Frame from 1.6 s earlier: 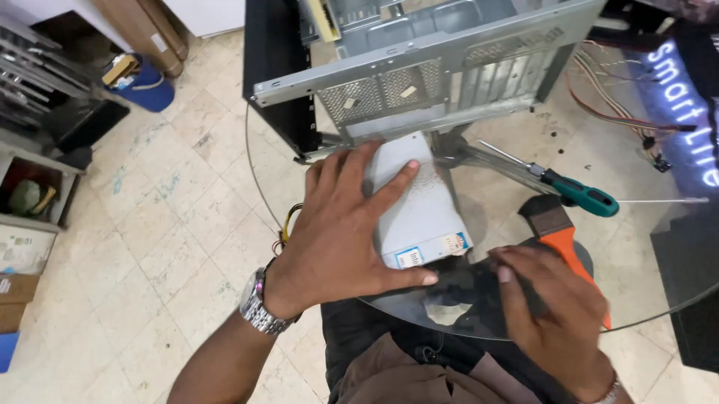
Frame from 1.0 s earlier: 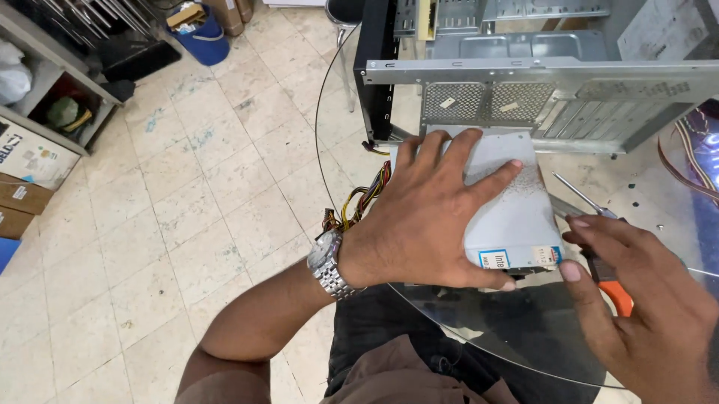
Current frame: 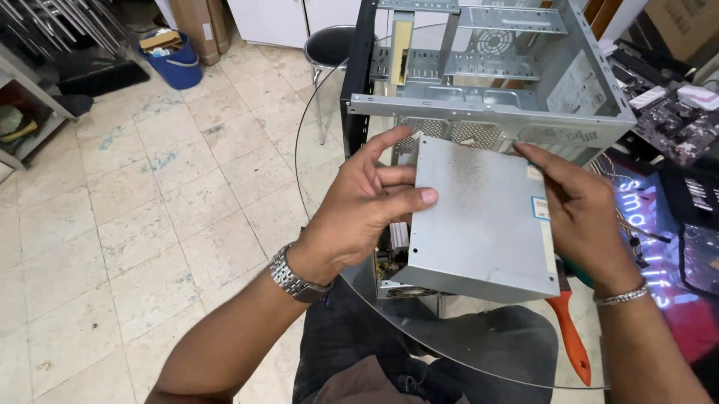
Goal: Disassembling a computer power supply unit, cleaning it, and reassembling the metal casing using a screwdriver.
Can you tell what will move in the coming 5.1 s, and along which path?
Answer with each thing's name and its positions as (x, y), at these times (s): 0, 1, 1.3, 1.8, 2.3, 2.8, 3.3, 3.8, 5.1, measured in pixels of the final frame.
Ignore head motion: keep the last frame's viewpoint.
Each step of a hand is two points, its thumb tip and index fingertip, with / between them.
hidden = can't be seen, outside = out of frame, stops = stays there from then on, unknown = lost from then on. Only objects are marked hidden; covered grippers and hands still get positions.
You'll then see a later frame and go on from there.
grey metal power supply cover: (481, 222) (541, 236) (499, 241) (485, 249) (472, 258) (421, 247) (422, 249) (407, 248) (387, 250)
power supply body with fan and coloured cables: (402, 258) (415, 241) (406, 257) (354, 257) (345, 263) (389, 258) (405, 259) (402, 257) (386, 258)
left hand: (433, 197)/(413, 129) (401, 297)/(396, 269) (404, 318)/(397, 287) (346, 327)/(340, 217) (351, 315)/(336, 206) (362, 311)/(352, 210) (373, 317)/(355, 218) (377, 318)/(343, 225) (358, 304)/(353, 253)
right hand: (534, 177)/(521, 147) (585, 178)/(585, 182) (518, 177)/(517, 185) (478, 182)/(484, 200) (467, 192)/(484, 209) (444, 198)/(446, 200) (437, 201)/(436, 198) (453, 340)/(401, 203) (406, 314)/(361, 228)

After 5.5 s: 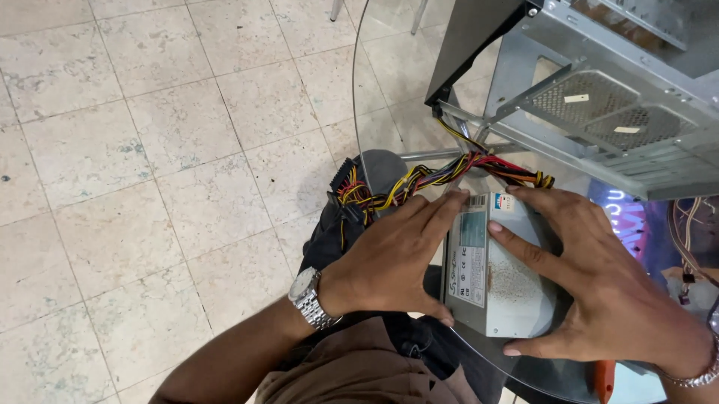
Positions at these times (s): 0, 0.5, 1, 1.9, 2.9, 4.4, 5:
grey metal power supply cover: (511, 267) (511, 266) (508, 263) (554, 266) (598, 314) (594, 334) (591, 336)
power supply body with fan and coloured cables: (502, 274) (503, 272) (500, 269) (550, 274) (564, 318) (582, 341) (583, 344)
left hand: (450, 330)/(462, 195) (445, 317)/(465, 197) (438, 312)/(463, 197) (534, 336)/(552, 233) (522, 264)/(534, 190) (572, 347)/(536, 222) (569, 369)/(535, 227)
right hand: (503, 351)/(492, 230) (502, 347)/(490, 231) (504, 351)/(488, 232) (538, 346)/(613, 300) (620, 370)/(662, 347) (587, 348)/(649, 276) (596, 353)/(650, 290)

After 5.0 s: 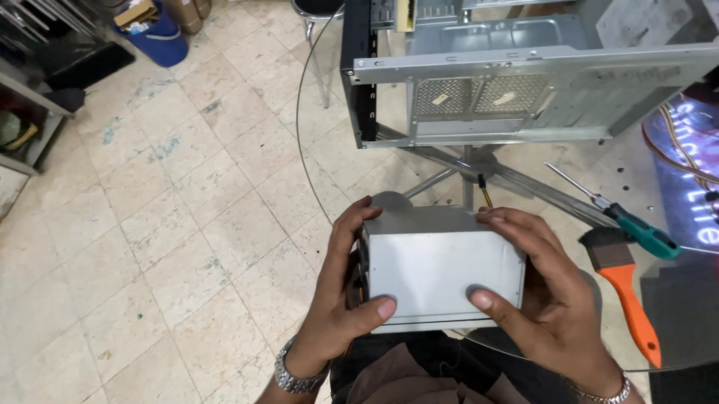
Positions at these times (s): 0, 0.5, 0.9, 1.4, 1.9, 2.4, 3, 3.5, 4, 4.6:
grey metal power supply cover: (443, 275) (443, 263) (442, 260) (439, 252) (438, 238) (432, 233) (426, 223) (421, 206) (415, 195) (432, 216)
power supply body with fan and coloured cables: (438, 283) (438, 272) (439, 268) (436, 262) (435, 248) (429, 243) (421, 230) (414, 212) (409, 201) (431, 223)
left hand: (391, 300)/(376, 210) (396, 286)/(379, 205) (404, 282)/(397, 217) (402, 269)/(389, 201) (406, 266)/(399, 193) (394, 247)/(377, 184) (399, 284)/(389, 242) (385, 270)/(370, 237) (375, 251)/(368, 227) (424, 260)/(408, 214)
right hand: (474, 290)/(489, 222) (502, 271)/(496, 211) (505, 265)/(508, 202) (498, 238)/(492, 191) (464, 247)/(468, 181) (432, 312)/(425, 210) (427, 288)/(409, 225) (400, 280)/(382, 236) (391, 249)/(390, 220) (449, 267)/(459, 191)

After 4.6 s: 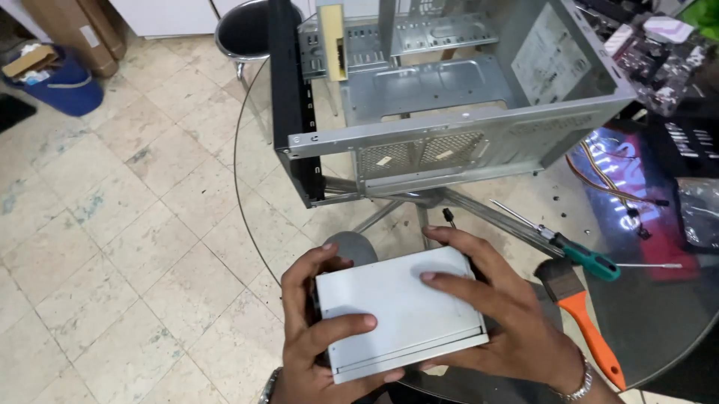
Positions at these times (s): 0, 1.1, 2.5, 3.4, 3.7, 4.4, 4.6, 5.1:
grey metal power supply cover: (398, 310) (430, 349) (445, 329) (441, 312) (465, 349) (447, 403) outside outside
power supply body with fan and coloured cables: (398, 319) (422, 359) (435, 349) (432, 335) (456, 361) (421, 362) (421, 361) outside
left hand: (398, 368)/(372, 322) outside/(341, 331) outside/(528, 400) outside outside/(346, 360) outside/(346, 361) outside/(343, 361) outside/(383, 385)
right hand: (423, 358)/(420, 276) (471, 290)/(457, 274) (525, 373)/(509, 314) (514, 362)/(490, 315) (496, 312)/(488, 311) (487, 312)/(469, 266) (493, 303)/(466, 276) (501, 391)/(432, 299)

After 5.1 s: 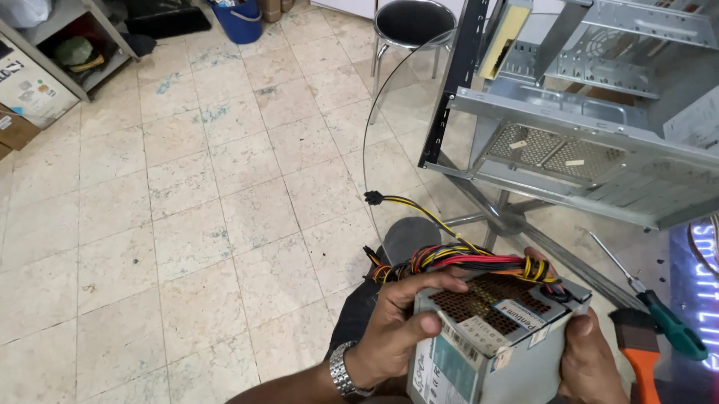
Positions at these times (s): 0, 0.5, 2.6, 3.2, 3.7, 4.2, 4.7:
grey metal power supply cover: (511, 370) (528, 361) (542, 287) (506, 281) (516, 283) (533, 277) (533, 277)
power supply body with fan and coloured cables: (497, 325) (509, 319) (526, 305) (499, 288) (510, 288) (527, 282) (527, 282)
left hand: (436, 320)/(460, 288) (506, 332)/(476, 253) (486, 286)/(470, 278) (498, 322)/(475, 299) (573, 352)/(611, 254) (593, 340)/(621, 248) (592, 348)/(618, 251)
right hand: (581, 313)/(526, 249) (594, 293)/(523, 265) unknown

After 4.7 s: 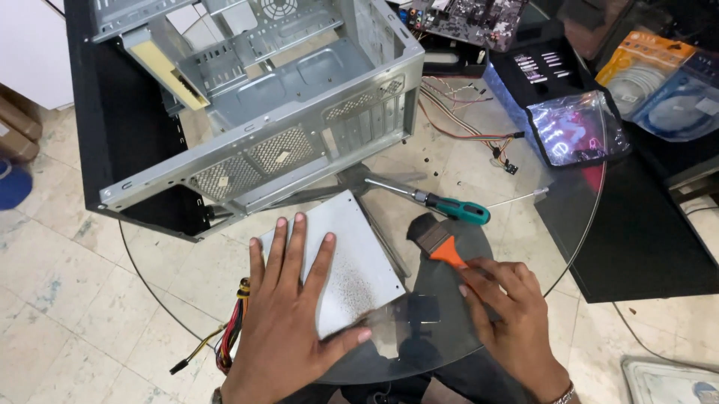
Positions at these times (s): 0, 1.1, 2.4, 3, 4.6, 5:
green-handled screwdriver: (436, 202) (436, 202) (436, 202) (436, 202) (614, 268) (633, 287)
left hand: (373, 328)/(332, 233) (349, 232)/(359, 208) (398, 259)/(377, 190) (401, 251)/(381, 183) (397, 281)/(336, 186) (414, 304)/(347, 193)
right hand: (465, 289)/(462, 272) (458, 265)/(454, 244) (449, 265)/(460, 243) (456, 256)/(465, 235) (667, 262)/(638, 258) (661, 270)/(651, 260)

